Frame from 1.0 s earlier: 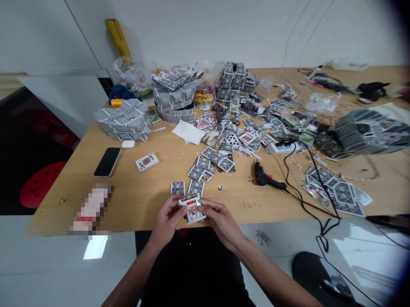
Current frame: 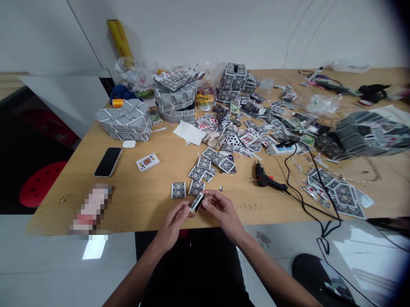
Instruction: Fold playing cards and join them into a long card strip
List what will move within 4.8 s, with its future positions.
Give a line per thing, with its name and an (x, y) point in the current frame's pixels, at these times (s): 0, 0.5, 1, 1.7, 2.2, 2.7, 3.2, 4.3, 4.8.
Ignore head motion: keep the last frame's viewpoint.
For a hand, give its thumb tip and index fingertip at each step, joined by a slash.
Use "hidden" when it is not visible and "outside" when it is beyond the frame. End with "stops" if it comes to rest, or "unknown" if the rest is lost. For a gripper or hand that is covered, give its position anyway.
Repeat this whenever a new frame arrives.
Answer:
folded playing card square with patterned back: (197, 203) (200, 206) (201, 207) (203, 208) (202, 214) (203, 213) (204, 212) (200, 207) (201, 208)
left hand: (188, 206)/(196, 205) (193, 205)/(195, 201) (195, 205)/(195, 204) (199, 204)/(197, 210) (198, 206)/(192, 217) (197, 207)/(199, 210) (198, 214)/(194, 224) (193, 211)/(196, 207) (196, 211)/(196, 212)
right hand: (204, 202)/(201, 193) (201, 204)/(200, 197) (201, 204)/(199, 198) (201, 207)/(198, 198) (199, 212)/(196, 204) (201, 208)/(198, 203) (200, 209)/(198, 204) (201, 204)/(202, 202) (202, 204)/(200, 200)

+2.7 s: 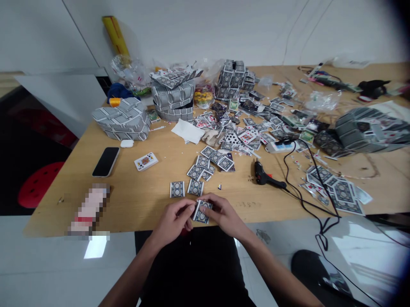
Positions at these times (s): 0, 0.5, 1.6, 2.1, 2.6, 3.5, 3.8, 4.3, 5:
folded playing card square with patterned back: (202, 211) (202, 211) (198, 206) (200, 207) (200, 208) (199, 206) (198, 206) (199, 207) (197, 204)
left hand: (196, 206)/(198, 209) (197, 213)/(193, 223) (192, 210)/(194, 206) (194, 210)/(195, 211) (194, 212)/(194, 215) (195, 212)/(196, 207) (195, 211)/(195, 209) (192, 208)/(192, 208) (188, 203)/(191, 203)

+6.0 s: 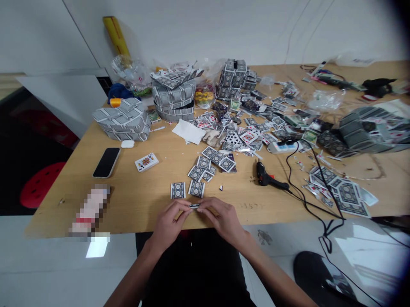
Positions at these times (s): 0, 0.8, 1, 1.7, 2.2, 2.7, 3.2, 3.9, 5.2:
folded playing card square with patterned back: (195, 206) (196, 212) (195, 212) (196, 216) (196, 217) (195, 213) (193, 214) (195, 211) (195, 211)
left hand: (189, 210)/(191, 213) (192, 211)/(193, 210) (191, 210)/(193, 209) (192, 209)/(193, 212) (193, 210)/(193, 214) (190, 209)/(191, 211) (188, 206)/(187, 212) (189, 207)/(191, 204) (191, 219)/(195, 202)
right hand: (200, 210)/(197, 211) (200, 209)/(202, 204) (198, 210)/(197, 207) (197, 209)/(197, 211) (196, 211)/(198, 213) (195, 214)/(198, 214) (193, 218)/(202, 225) (197, 217)/(202, 224) (192, 211)/(192, 221)

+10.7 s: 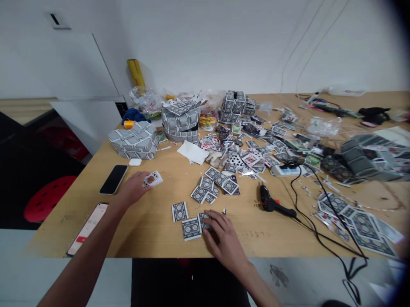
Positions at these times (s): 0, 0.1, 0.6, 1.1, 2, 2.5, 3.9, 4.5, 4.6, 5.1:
folded playing card square with patterned back: (205, 222) (205, 222) (205, 222) (205, 222) (205, 222) (205, 222) (204, 220) (214, 224) stops
flat black-suit face card: (152, 179) (152, 179) (151, 177) (150, 177) (190, 223) (180, 223) (160, 214) stops
flat playing card with patterned back: hidden hidden hidden hidden (193, 235) (202, 234) (187, 231) (188, 232) (187, 232) (194, 233)
left hand: (150, 186)/(150, 175) (150, 185)/(150, 175) (150, 185)/(149, 175) (154, 186)/(150, 175) (186, 232)/(191, 231) (178, 224)/(180, 224) (187, 240)/(187, 223) (188, 241)/(186, 220) (188, 241)/(185, 221) (193, 241)/(192, 221)
right hand: (207, 230)/(202, 223) (207, 230)/(201, 223) (207, 229)/(201, 222) (207, 230)/(201, 222) (204, 234)/(201, 221) (214, 227)/(211, 223) (217, 232)/(199, 206) (213, 232)/(207, 216) (212, 231)/(211, 214) (215, 222)/(217, 211)

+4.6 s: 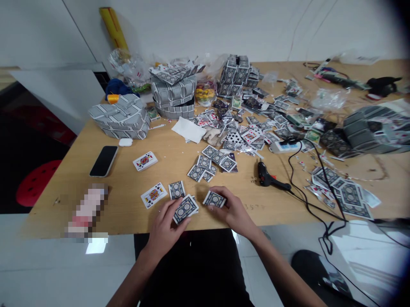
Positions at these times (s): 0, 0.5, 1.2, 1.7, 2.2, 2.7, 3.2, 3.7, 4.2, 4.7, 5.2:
folded playing card square with patterned back: (214, 200) (215, 201) (212, 202) (209, 208) (207, 214) (212, 212) (220, 204) (224, 203) (223, 206) stops
flat playing card with patterned back: (185, 209) (192, 210) (191, 212) (190, 213) (188, 220) (192, 212) (203, 201) (207, 199) (204, 202) stops
left hand: (186, 217)/(183, 199) (191, 217)/(189, 199) (194, 220)/(191, 200) (191, 218)/(193, 203) (189, 219)/(193, 223) (185, 218)/(188, 205) (164, 201)/(162, 192) (191, 214)/(191, 199) (189, 205)/(178, 195) (185, 204)/(177, 191) (181, 200)/(173, 191)
right hand: (210, 206)/(209, 192) (213, 199)/(215, 188) (212, 201)/(213, 187) (207, 208)/(207, 196) (203, 221)/(204, 206) (201, 216)/(201, 215) (209, 204)/(215, 211) (214, 201)/(214, 195) (212, 204)/(213, 201) stops

